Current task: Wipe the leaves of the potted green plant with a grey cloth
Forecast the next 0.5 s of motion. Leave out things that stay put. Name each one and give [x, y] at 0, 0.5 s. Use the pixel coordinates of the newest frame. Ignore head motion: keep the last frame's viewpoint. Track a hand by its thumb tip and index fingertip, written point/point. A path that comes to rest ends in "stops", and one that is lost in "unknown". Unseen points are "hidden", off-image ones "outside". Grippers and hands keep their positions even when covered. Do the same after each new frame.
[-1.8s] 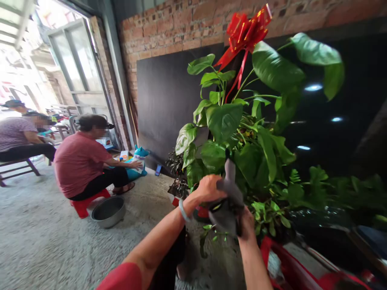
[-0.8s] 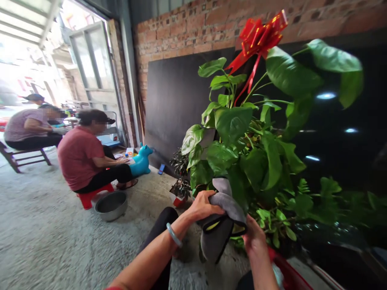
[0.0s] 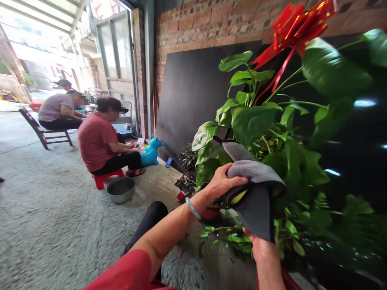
grey cloth: [254, 190] [231, 229]
left hand: [248, 186]/[243, 177] [231, 220]/[227, 212]

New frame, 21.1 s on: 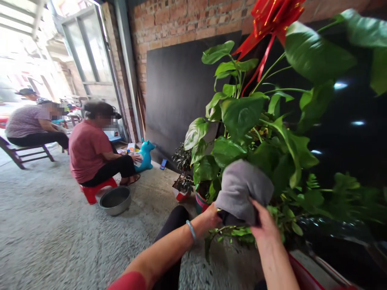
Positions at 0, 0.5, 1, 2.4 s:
grey cloth: [243, 193] [229, 174] hidden hidden
right hand: [250, 196]/[250, 196] [235, 183]/[235, 181] unknown

